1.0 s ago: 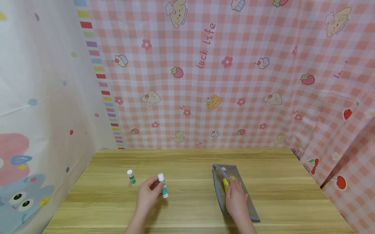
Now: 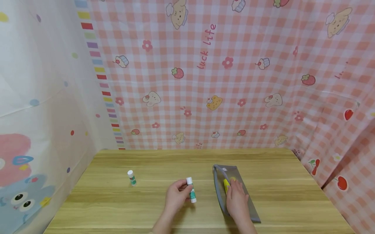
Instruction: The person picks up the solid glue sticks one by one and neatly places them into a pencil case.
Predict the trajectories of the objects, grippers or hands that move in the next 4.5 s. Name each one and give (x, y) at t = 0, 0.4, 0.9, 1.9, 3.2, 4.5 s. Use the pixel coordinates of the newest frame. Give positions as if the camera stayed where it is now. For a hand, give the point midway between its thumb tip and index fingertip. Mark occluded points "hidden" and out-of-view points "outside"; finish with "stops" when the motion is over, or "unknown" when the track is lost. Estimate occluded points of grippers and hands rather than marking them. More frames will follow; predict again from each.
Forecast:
white and green glue stick: (191, 190) (201, 192) (211, 192) (218, 191) (225, 193) (225, 193)
left hand: (191, 181) (200, 183) (209, 182) (217, 183) (215, 182) (203, 178)

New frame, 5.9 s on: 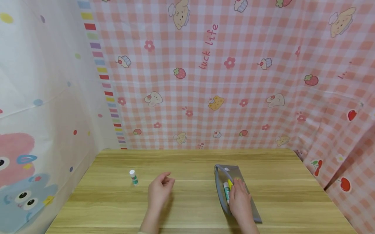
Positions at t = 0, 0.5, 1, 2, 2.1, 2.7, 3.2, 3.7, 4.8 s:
left hand: (172, 174) (165, 169) (155, 165) (136, 166) (135, 166) (131, 168) (134, 169) (135, 171) (135, 172)

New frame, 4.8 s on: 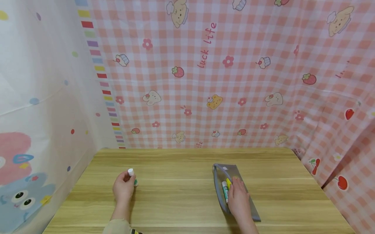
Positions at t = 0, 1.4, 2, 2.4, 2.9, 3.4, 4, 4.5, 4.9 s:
white and green glue stick: (133, 177) (155, 177) (170, 178) (181, 179) (193, 182) (205, 186) (215, 189) (219, 192) (223, 192)
left hand: (133, 172) (155, 170) (170, 171) (180, 172) (192, 174) (203, 178) (213, 181) (216, 183) (217, 183)

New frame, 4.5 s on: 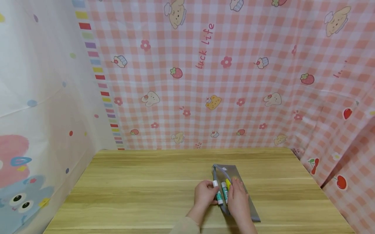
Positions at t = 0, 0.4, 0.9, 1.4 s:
right hand: (229, 179) (229, 179) (227, 180) (221, 183)

